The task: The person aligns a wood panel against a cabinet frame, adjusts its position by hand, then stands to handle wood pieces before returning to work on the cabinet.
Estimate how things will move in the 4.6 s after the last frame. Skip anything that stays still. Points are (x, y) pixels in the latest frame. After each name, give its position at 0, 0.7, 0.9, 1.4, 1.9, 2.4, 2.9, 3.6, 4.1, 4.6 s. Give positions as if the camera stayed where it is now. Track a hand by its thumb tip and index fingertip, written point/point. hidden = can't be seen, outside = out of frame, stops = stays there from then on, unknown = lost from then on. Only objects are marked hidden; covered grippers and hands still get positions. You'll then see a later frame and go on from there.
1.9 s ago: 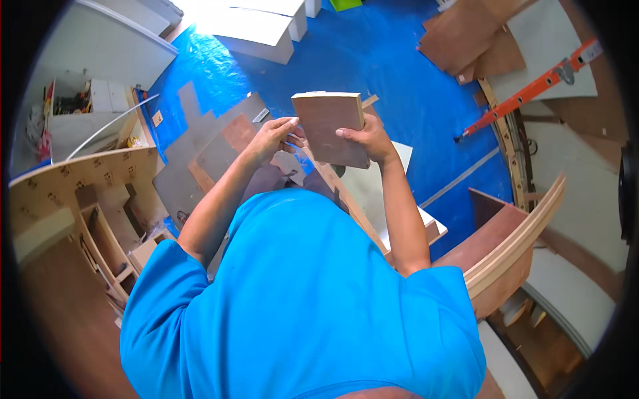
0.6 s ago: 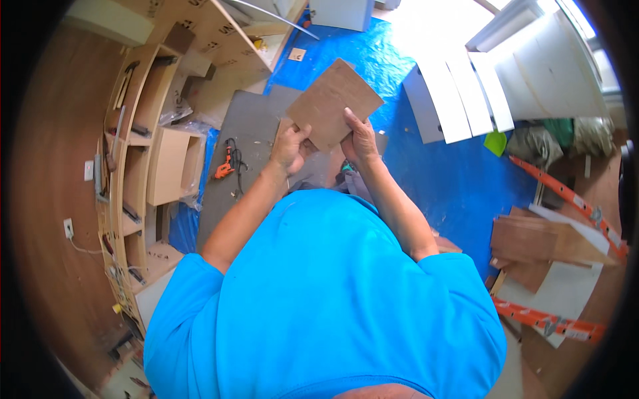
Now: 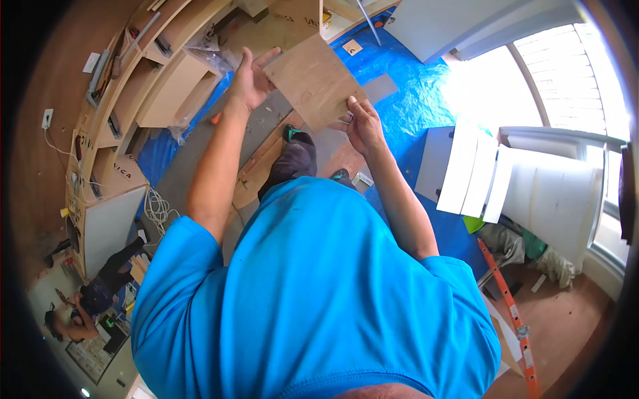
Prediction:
small brown plywood panel: (316, 82) (268, 17) (258, 0) outside outside (247, 23) (257, 12) outside outside hidden
left hand: (253, 53)/(283, 58) (257, 31)/(264, 31) (255, 18)/(251, 26) outside outside (239, 27)/(244, 28) (244, 10)/(248, 8) outside stops
right hand: (349, 99)/(339, 93) (296, 20)/(290, 20) (279, 8)/(280, 7) outside outside (272, 4)/(272, 7) (268, 6)/(271, 9) outside outside outside

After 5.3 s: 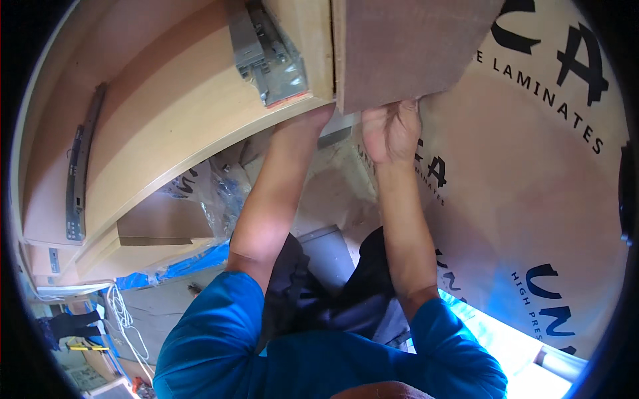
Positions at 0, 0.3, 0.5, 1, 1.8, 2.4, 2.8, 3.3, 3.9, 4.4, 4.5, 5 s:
left hand: (282, 51)/(306, 34) (279, 53)/(302, 33) (286, 51)/(308, 32) (291, 50)/(314, 31) (279, 51)/(300, 31) (265, 48)/(284, 25) (265, 45)/(287, 19) (261, 44)/(286, 19) (260, 40)/(291, 17) (259, 39)/(292, 16) (266, 39)/(299, 16) (277, 39)/(313, 19)
right hand: (410, 89)/(404, 61) (418, 84)/(407, 58) (419, 82)/(405, 57) (415, 79)/(410, 59) (421, 80)/(423, 63) (420, 82)/(418, 67) (414, 90)/(419, 72) (401, 92)/(418, 70) (387, 93)/(393, 70) (387, 94)/(396, 73) (393, 98)/(400, 76) (397, 93)/(403, 70)

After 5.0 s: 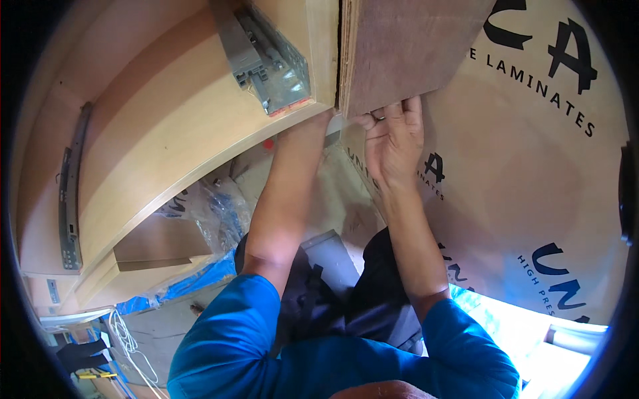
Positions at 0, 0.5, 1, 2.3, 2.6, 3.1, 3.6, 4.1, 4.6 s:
left hand: (269, 47)/(304, 25) (266, 52)/(301, 29) (258, 59)/(293, 36) (290, 74)/(299, 64) (242, 76)/(287, 51) (248, 72)/(283, 49) (265, 72)/(287, 47) (266, 73)/(286, 50) (264, 67)/(284, 46)
right hand: (395, 96)/(398, 72) (394, 94)/(396, 68) (384, 91)/(382, 62) (437, 85)/(390, 44) (440, 83)/(400, 40) (439, 84)/(396, 41) (442, 86)/(406, 43) (442, 87)/(401, 42) unknown

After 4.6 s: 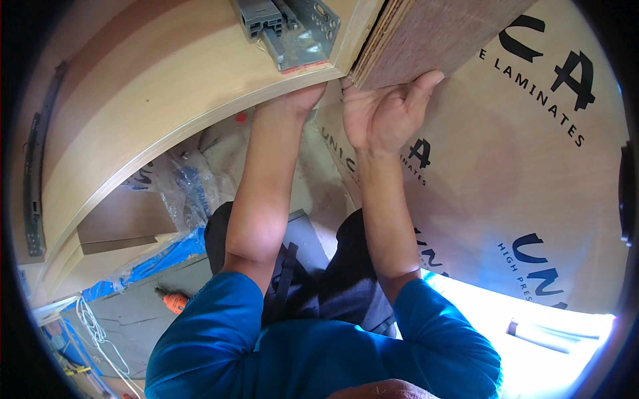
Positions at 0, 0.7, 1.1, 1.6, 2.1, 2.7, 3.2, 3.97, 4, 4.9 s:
left hand: (260, 31)/(286, 11) (256, 32)/(287, 6) (258, 30)/(290, 4) (278, 35)/(303, 20) (279, 43)/(299, 28) (267, 49)/(290, 33) (272, 46)/(293, 30) (298, 38)/(315, 23) (295, 37)/(312, 22) (262, 27)/(287, 9)

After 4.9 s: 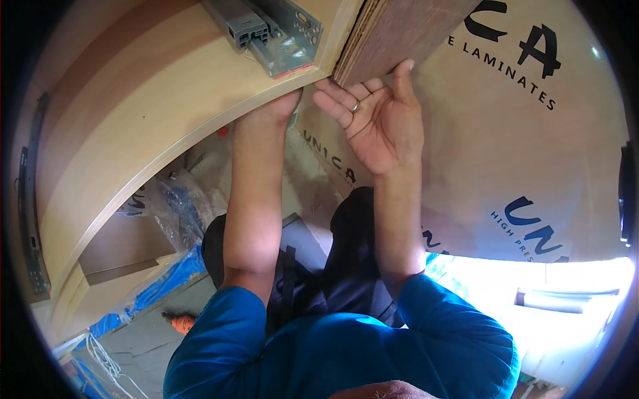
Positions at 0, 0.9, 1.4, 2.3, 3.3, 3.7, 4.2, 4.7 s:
left hand: (242, 39)/(264, 19) (271, 47)/(295, 32) (266, 46)/(292, 28) unknown
right hand: (409, 64)/(342, 64) (406, 72)/(336, 76) (407, 63)/(346, 50) (402, 66)/(373, 42) (409, 69)/(364, 49) (395, 74)/(367, 54) (397, 76)/(364, 51) (371, 69)/(356, 55)

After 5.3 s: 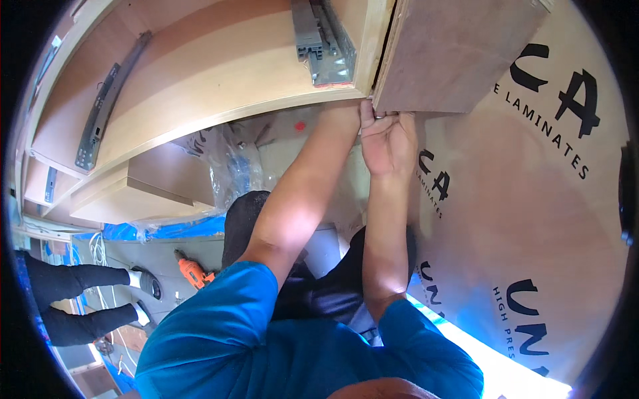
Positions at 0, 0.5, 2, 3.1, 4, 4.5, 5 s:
right hand: (406, 97)/(401, 79) (407, 93)/(398, 71) (406, 102)/(439, 81) (406, 102)/(442, 79) (406, 105)/(439, 80) (420, 111)/(442, 80) (471, 99)/(450, 66)

